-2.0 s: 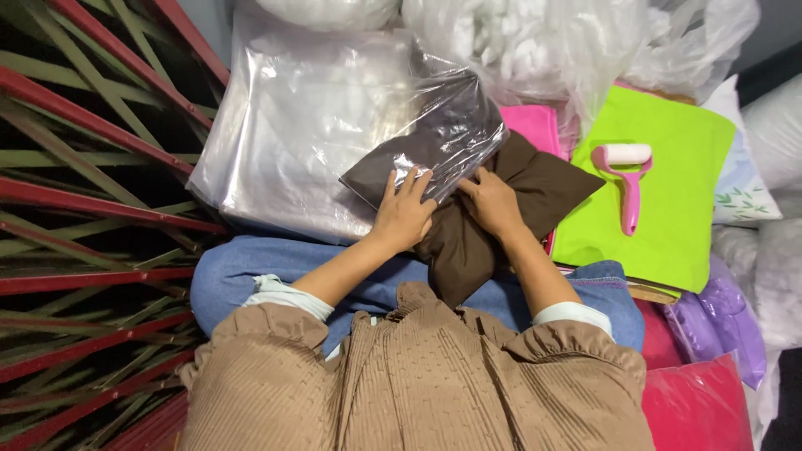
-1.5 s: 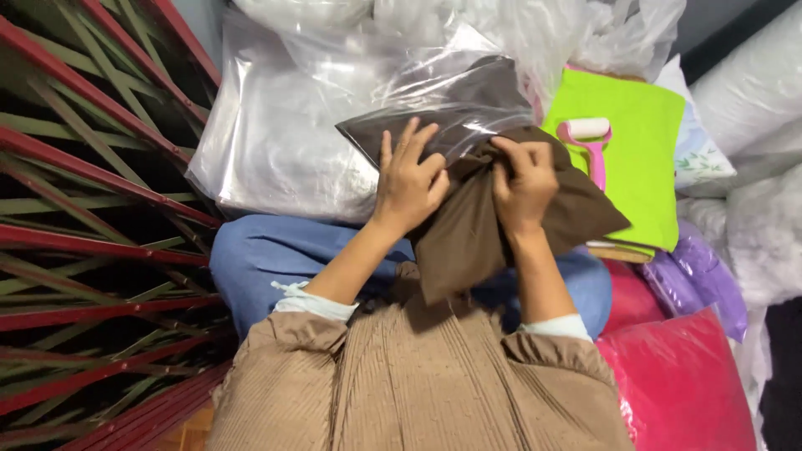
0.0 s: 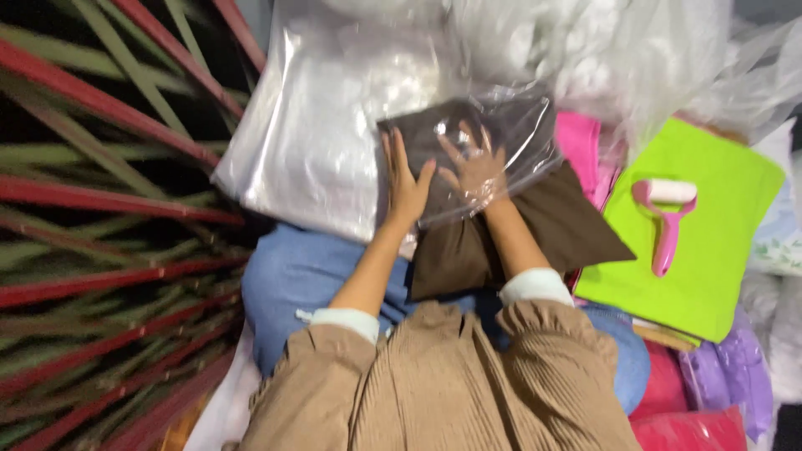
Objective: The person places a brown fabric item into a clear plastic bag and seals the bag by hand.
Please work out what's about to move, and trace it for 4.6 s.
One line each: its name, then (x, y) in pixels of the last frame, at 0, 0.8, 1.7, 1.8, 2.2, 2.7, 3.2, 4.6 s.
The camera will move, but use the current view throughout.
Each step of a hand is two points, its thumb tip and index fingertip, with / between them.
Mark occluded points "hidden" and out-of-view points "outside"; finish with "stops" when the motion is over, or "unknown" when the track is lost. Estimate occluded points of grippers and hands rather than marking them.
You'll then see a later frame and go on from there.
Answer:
brown fabric cushion: (491, 203) (497, 190) (497, 211) (497, 213) (494, 221) (476, 209) (476, 199) (500, 191)
clear plastic zip bag: (464, 144) (455, 130) (466, 143) (467, 144) (464, 161) (447, 151) (449, 150) (479, 149)
left hand: (431, 161)/(397, 129) (451, 181)/(418, 141) (540, 199)/(547, 190) (540, 204)/(547, 194) (486, 204)/(479, 168) (477, 210)/(472, 168) (468, 206)/(454, 165) (466, 207)/(442, 170)
right hand: (439, 170)/(439, 135) (435, 161)/(430, 126) (487, 175)/(504, 137) (484, 185)/(499, 148) (480, 191)/(494, 162) (442, 186)/(440, 162) (461, 151)/(488, 119) (456, 176)/(459, 141)

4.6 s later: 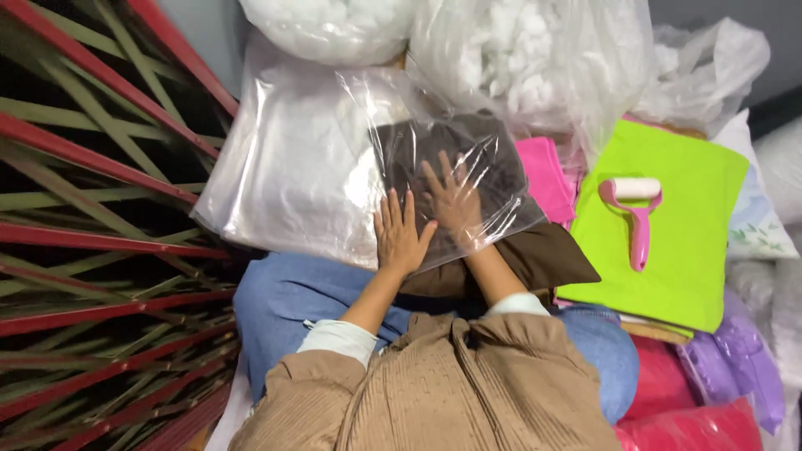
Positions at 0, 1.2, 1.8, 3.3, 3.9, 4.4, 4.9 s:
brown fabric cushion: (466, 207) (469, 227) (472, 202) (443, 181) (446, 191) (447, 182) (532, 253)
clear plastic zip bag: (441, 169) (454, 176) (456, 161) (412, 147) (422, 162) (423, 152) (480, 195)
left hand: (435, 224)/(409, 192) (423, 241)/(436, 212) (410, 255)/(419, 226) (422, 201)/(388, 166) (425, 207)/(389, 168) (419, 235)/(418, 221) (342, 179)/(369, 159)
right hand: (425, 197)/(421, 164) (533, 226)/(529, 214) (574, 217)/(577, 203) (391, 137)/(410, 98) (420, 228)/(424, 199) (516, 196)/(520, 189) (675, 209)/(643, 192)

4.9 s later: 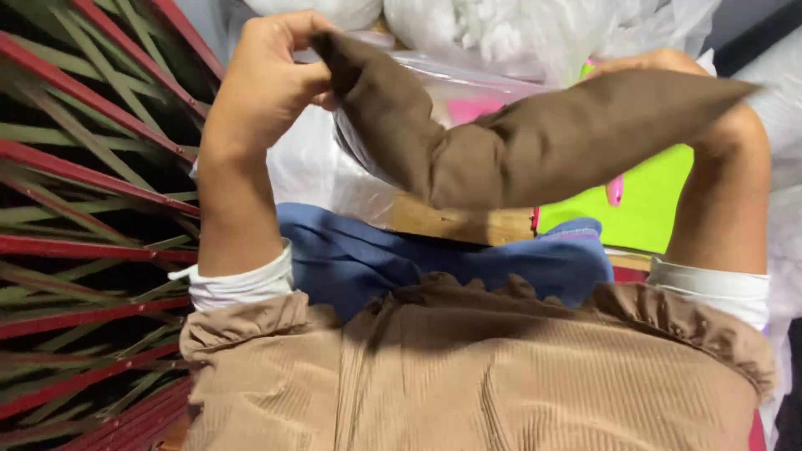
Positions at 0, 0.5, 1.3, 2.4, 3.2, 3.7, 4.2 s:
brown fabric cushion: (495, 150) (475, 134) (436, 158) (473, 165) (496, 92) (418, 150) (382, 160)
clear plastic zip bag: (445, 100) (468, 145) (441, 163) (489, 167) (486, 91) (413, 149) (377, 159)
right hand: (618, 102)/(591, 93) (675, 73)/(664, 63) (529, 205)/(529, 206) (554, 152)/(572, 133) (593, 118)/(601, 110) (509, 128)/(509, 123) (468, 152)/(460, 147)

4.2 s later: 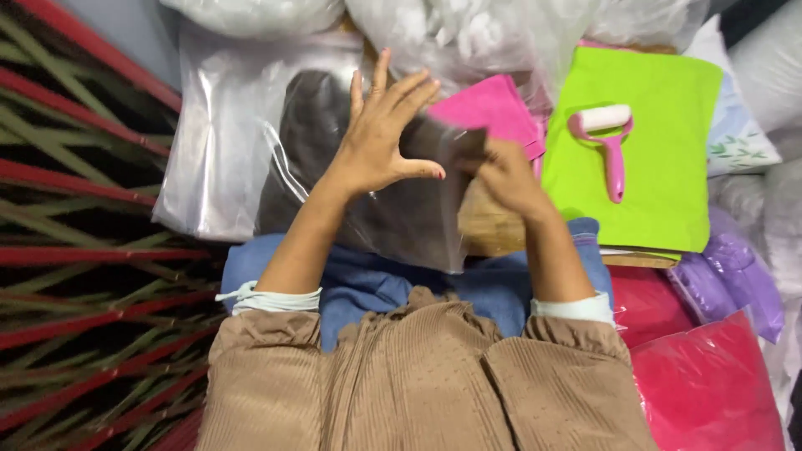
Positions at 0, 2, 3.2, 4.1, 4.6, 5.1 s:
brown fabric cushion: (370, 169) (439, 172) (375, 142) (369, 140) (378, 97) (392, 99)
clear plastic zip bag: (363, 169) (447, 158) (384, 147) (373, 145) (382, 116) (392, 112)
right hand: (464, 154)/(455, 148) (517, 143)/(558, 170) (442, 139)/(456, 108) (431, 119)/(447, 99) (497, 131)/(493, 140) (460, 209)/(457, 189)

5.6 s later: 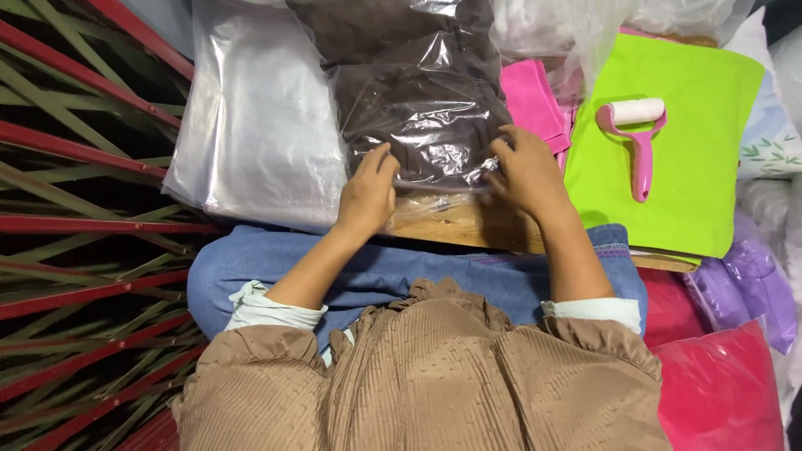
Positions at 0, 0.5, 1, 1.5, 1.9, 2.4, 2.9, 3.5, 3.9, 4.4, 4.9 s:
brown fabric cushion: (414, 85) (432, 99) (478, 185) (523, 233) (509, 240) (552, 179) (518, 211) (538, 227) (576, 230) (543, 203) (533, 213)
clear plastic zip bag: (414, 100) (432, 97) (489, 160) (526, 217) (510, 238) (535, 231) (507, 233) (534, 233) (554, 257) (529, 246) (524, 249)
left hand: (385, 185)/(392, 173) (352, 123)/(353, 131) (297, 113)/(363, 68) (382, 215)/(383, 216) (416, 193)/(405, 190) (357, 142)/(369, 134) (377, 151)/(373, 148) (415, 214)/(428, 223) (437, 188)/(425, 218) (436, 144)/(409, 141) (446, 155)/(420, 156)
right hand: (492, 176)/(496, 156) (548, 126)/(540, 122) (714, 83)/(653, 56) (694, 209)/(694, 158) (617, 280)/(634, 228) (760, 169)/(762, 188) (711, 165)/(746, 180) (644, 223)/(664, 209) (762, 204)/(733, 180) (718, 166)/(708, 157) (679, 155)/(675, 167)

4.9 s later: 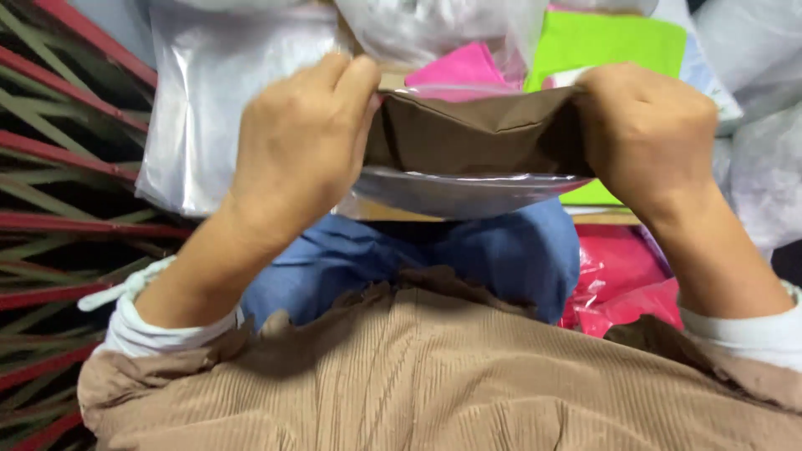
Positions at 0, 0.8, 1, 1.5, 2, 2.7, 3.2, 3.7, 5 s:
brown fabric cushion: (474, 144) (475, 147) (482, 150) (492, 129) (414, 145) (425, 137) (390, 122) (372, 140) (368, 116)
clear plastic zip bag: (470, 178) (469, 163) (470, 166) (473, 148) (414, 134) (425, 121) (390, 135) (375, 151) (369, 123)
left hand: (385, 91)/(362, 93) (339, 162)/(341, 129) (339, 146)/(322, 126) (318, 53)/(298, 56) (308, 58)/(289, 53) outside/(247, 5) (304, 226)/(304, 217) (361, 170)/(333, 146) (343, 80)/(322, 53)
right hand: (593, 81)/(592, 93) (594, 148)/(608, 128) (619, 180)/(610, 146) (668, 123)/(672, 114) (593, 189)/(622, 110) (580, 117)/(595, 115) (530, 142)/(524, 145) (464, 146)/(465, 137) (355, 74)/(356, 41)

